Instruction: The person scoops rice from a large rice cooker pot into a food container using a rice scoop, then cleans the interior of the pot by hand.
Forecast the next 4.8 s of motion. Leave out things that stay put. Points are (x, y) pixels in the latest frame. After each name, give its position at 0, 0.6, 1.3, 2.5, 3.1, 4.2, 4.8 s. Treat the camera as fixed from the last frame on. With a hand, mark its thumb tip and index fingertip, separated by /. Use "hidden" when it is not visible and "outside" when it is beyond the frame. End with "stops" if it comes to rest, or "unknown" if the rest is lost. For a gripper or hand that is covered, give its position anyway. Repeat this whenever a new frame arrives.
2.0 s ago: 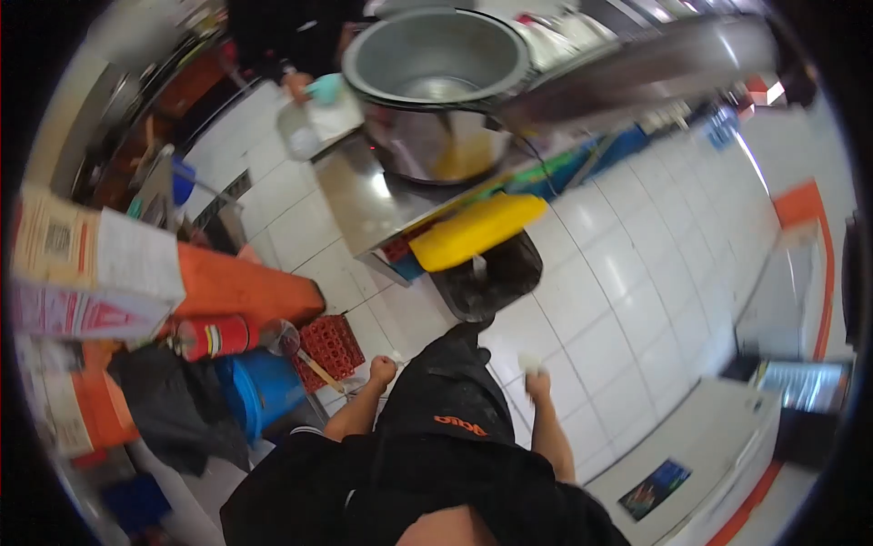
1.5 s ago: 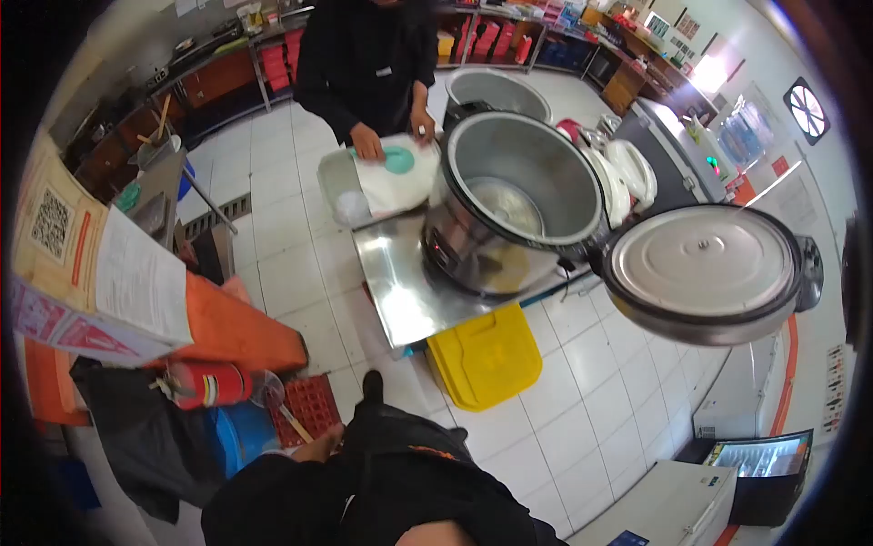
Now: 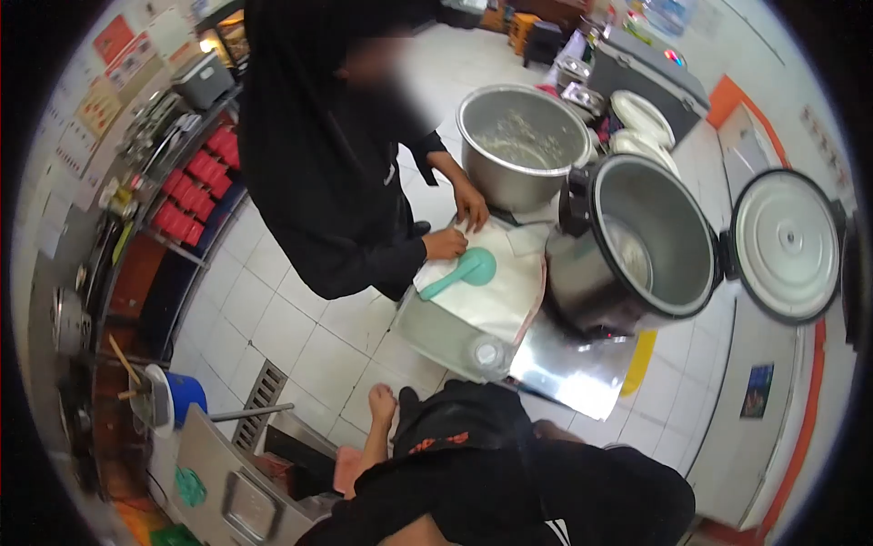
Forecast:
white plastic rice paddle: hidden (489, 450) (481, 425) (478, 421) stops
left hand: (382, 384)/(391, 388) (374, 390)/(371, 390) (353, 406)/(346, 403) (347, 408)/(338, 406) stops
right hand: (524, 445)/(522, 437) (473, 451)/(477, 460) (466, 436)/(473, 442) (463, 432)/(468, 438) stops

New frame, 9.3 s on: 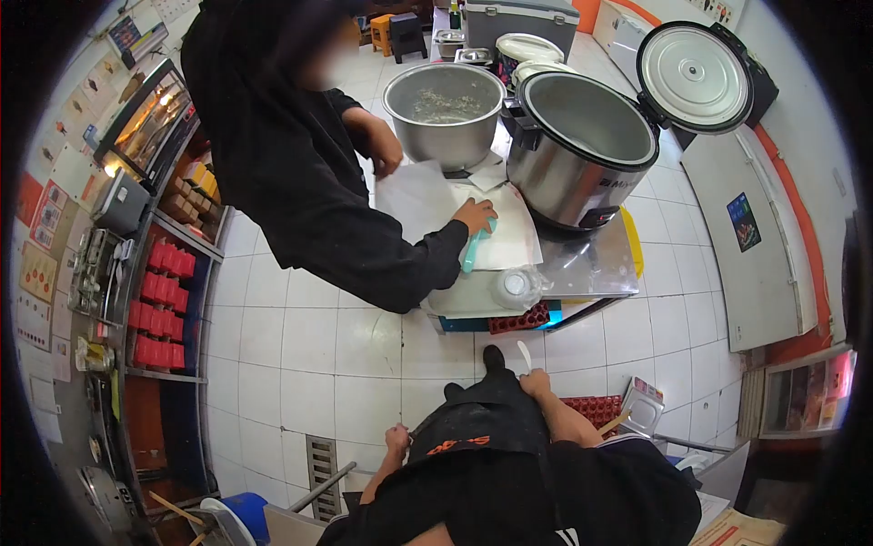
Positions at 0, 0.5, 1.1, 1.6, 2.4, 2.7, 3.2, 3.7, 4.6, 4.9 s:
white plastic rice paddle: (525, 356) (586, 363) (424, 228) (330, 207) (438, 77) (436, 89) (435, 89) (420, 79) (417, 82) (432, 91)
folded white tissue: hidden (394, 388) (368, 286) (311, 204) (389, 89) (382, 86) (418, 70) (407, 77) (395, 82) (395, 87)
large metal rice cooker inner pot: (443, 113) (443, 113) (443, 113) (443, 113) (443, 113) (443, 113) (447, 103) (451, 102) (449, 89) (453, 85)
left hand: (400, 421)/(408, 428) (396, 388)/(388, 371) (365, 286)/(362, 278) (304, 209)/(306, 198) (383, 80)/(389, 85) (376, 80)/(379, 82) (417, 66)/(419, 70) (409, 75)/(413, 79) (396, 84)/(398, 87) (392, 85)/(391, 89)
right hand: (522, 376)/(530, 376) (575, 360)/(573, 371) (417, 256)/(425, 253) (310, 215)/(314, 206) (445, 85)/(447, 79) (437, 93)/(437, 92) (434, 86)/(436, 95) (419, 78)/(416, 83) (415, 85)/(413, 93) (427, 92)/(427, 100)

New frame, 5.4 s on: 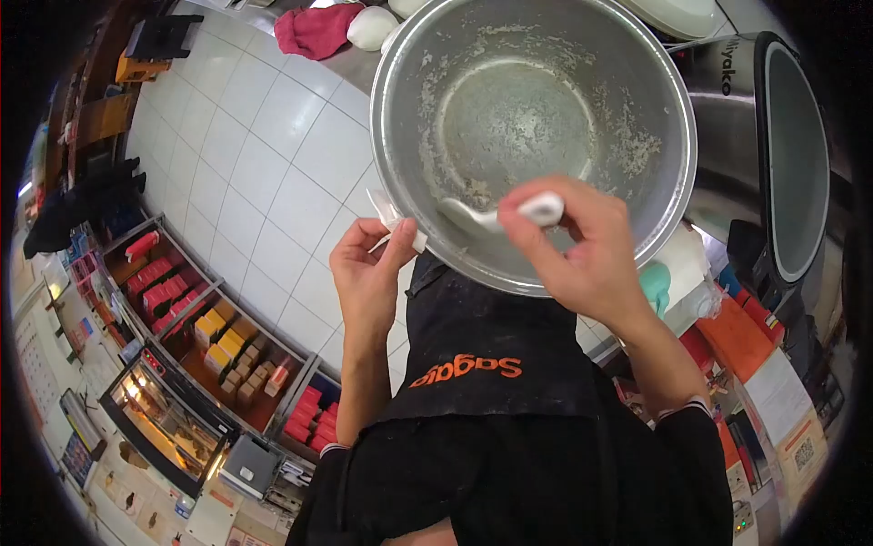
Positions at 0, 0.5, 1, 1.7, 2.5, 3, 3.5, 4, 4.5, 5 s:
white plastic rice paddle: (488, 217) (446, 185) (448, 170) (451, 163) (460, 155) (463, 167) (474, 197) (470, 156) (550, 179) (525, 184)
folded white tissue: (394, 218) (414, 237) (414, 230) (414, 233) (419, 241) (406, 246) (409, 231) (411, 229) (400, 243) (414, 242)
large metal rice cooker inner pot: (533, 139) (526, 141) (528, 131) (530, 129) (526, 135) (517, 130) (523, 132) (521, 134) (513, 172) (528, 172)
left hand: (400, 222)/(401, 226) (419, 250)/(421, 244) (426, 244)/(422, 245) (427, 241)/(422, 239) (431, 255)/(427, 255) (418, 254)/(411, 253) (416, 239)/(407, 232) (416, 227)/(418, 233) (408, 244)/(405, 252) (423, 242)/(418, 251)
right hand: (507, 232)/(506, 216) (571, 125)/(558, 211) (567, 125)/(559, 198) (560, 98)/(555, 165) (559, 103)/(549, 167) (530, 75)/(515, 125) (543, 210)/(539, 206) (523, 163)/(506, 145) (584, 194)/(590, 196) (552, 205)/(546, 202)

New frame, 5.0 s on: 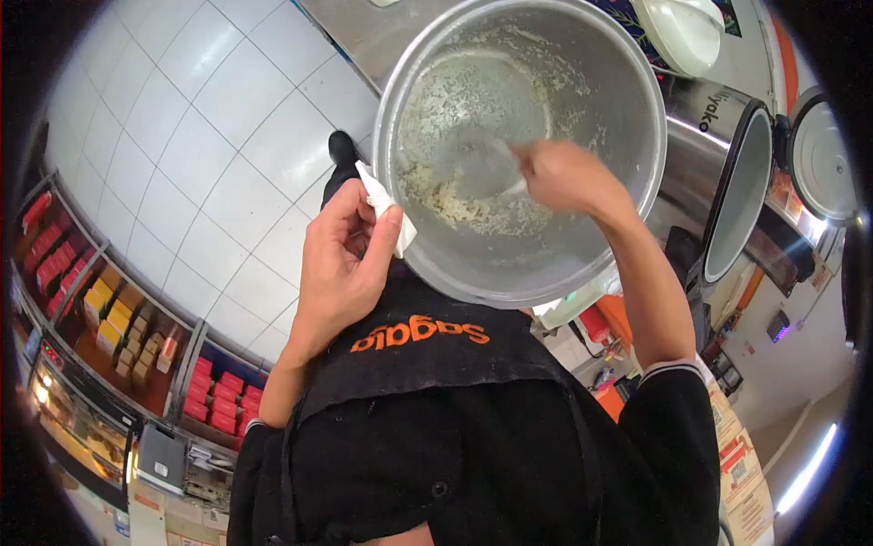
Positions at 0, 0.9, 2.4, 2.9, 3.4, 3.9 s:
white plastic rice paddle: (491, 154) (452, 113) (406, 127) (425, 184) (461, 109) (493, 95)
left hand: (397, 208)/(389, 218) (385, 200)/(381, 207) (400, 224)/(399, 206) (398, 221)/(396, 200) (402, 221)/(399, 189) (400, 215)/(398, 189)
right hand: (520, 182)/(507, 176) (481, 140)/(475, 141) (416, 148)/(413, 155) (455, 218)/(450, 216) (480, 131)/(474, 116) (527, 121)/(510, 101)

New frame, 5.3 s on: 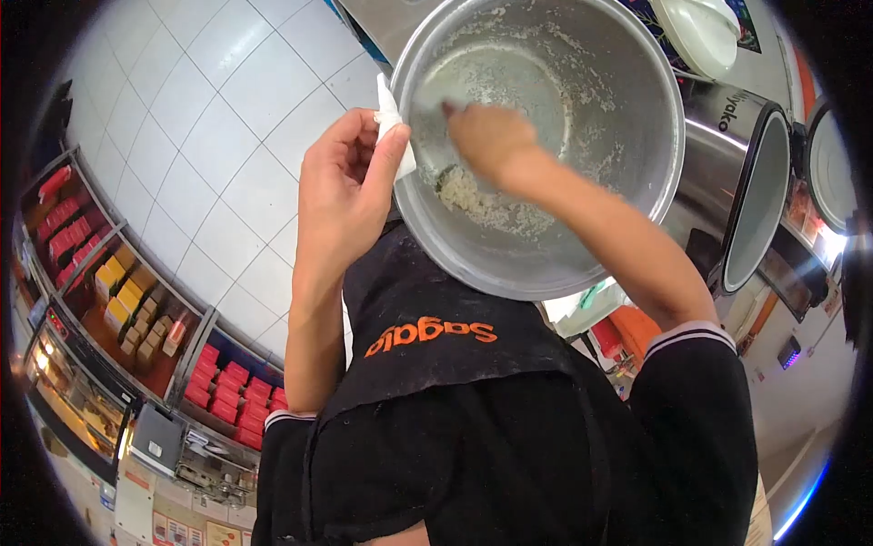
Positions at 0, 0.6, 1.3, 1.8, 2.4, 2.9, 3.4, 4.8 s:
white plastic rice paddle: (436, 109) (473, 185) (459, 201) (502, 66) (545, 70) (495, 213) (520, 201) (460, 179)
folded white tissue: (391, 123) (401, 114) (405, 109) (405, 105) (401, 117) (406, 119) (401, 129) (402, 138)
large metal rice cooker inner pot: (535, 139) (534, 143) (525, 147) (529, 152) (531, 154) (526, 158) (525, 166) (556, 179)
left hand: (405, 129)/(404, 132) (409, 125)/(406, 132) (417, 124)/(407, 135) (420, 124)/(411, 132) (418, 129)/(407, 139) (421, 135)/(408, 146) (418, 147)/(405, 157) (414, 143)/(403, 155)
right hand: (466, 134)/(459, 122) (511, 194)/(497, 178) (497, 205)/(479, 182) (542, 119)/(516, 83) (576, 109)/(568, 65) (527, 230)/(519, 229) (540, 217)/(549, 209) (485, 175)/(498, 189)

